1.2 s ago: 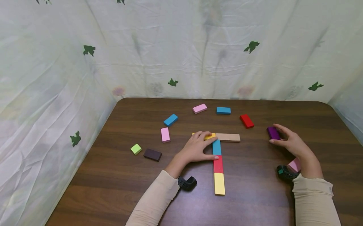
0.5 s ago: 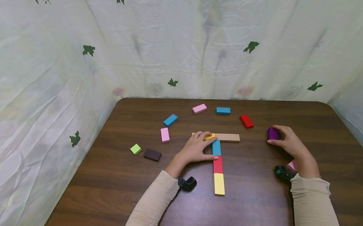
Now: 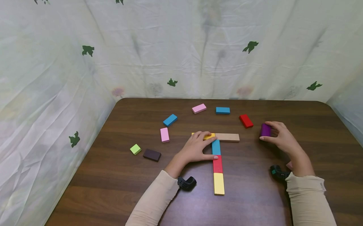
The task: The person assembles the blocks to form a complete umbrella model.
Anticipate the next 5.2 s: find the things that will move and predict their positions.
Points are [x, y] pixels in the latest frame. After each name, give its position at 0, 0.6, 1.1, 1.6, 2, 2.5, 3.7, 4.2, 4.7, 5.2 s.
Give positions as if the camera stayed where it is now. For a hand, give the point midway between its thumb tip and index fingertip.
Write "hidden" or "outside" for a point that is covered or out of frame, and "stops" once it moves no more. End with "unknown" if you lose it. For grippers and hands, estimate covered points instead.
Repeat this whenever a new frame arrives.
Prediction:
purple block: [266, 131] [252, 131] [246, 134] [245, 135] stops
right hand: [257, 130] [244, 131] [238, 134] [237, 135] [239, 135] [237, 134] [241, 126] [242, 118] stops

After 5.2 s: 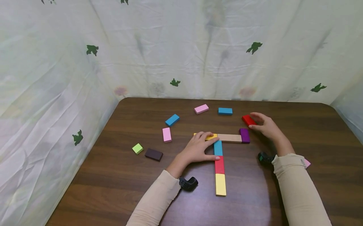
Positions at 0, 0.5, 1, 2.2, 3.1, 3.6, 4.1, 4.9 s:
red block: [249, 121] [248, 122] [247, 122] [243, 120] [240, 121] stops
right hand: [244, 119] [243, 120] [242, 121] [238, 118] [236, 120] stops

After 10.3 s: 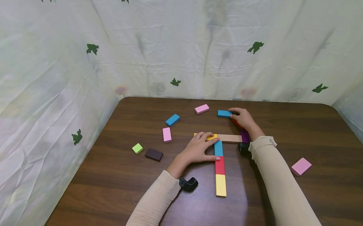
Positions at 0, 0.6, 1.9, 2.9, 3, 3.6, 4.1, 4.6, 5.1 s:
right hand: [224, 113] [224, 113] [225, 114] [227, 105] [228, 104] [231, 111] [234, 117] [233, 124] [233, 129]

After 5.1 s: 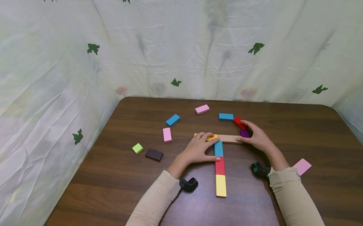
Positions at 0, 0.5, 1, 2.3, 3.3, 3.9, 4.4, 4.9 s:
left hand: [215, 148] [215, 148] [213, 142] [192, 127] [167, 127] [163, 133] [164, 134] [168, 130]

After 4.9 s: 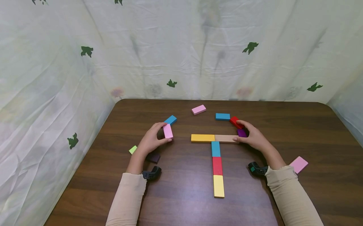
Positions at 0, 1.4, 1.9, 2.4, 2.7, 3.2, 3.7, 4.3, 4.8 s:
small pink block: [168, 131] [183, 137] [185, 135] stops
left hand: [164, 131] [179, 137] [181, 135] [182, 134] [183, 134] [184, 134] [184, 134] [182, 130] [175, 121]

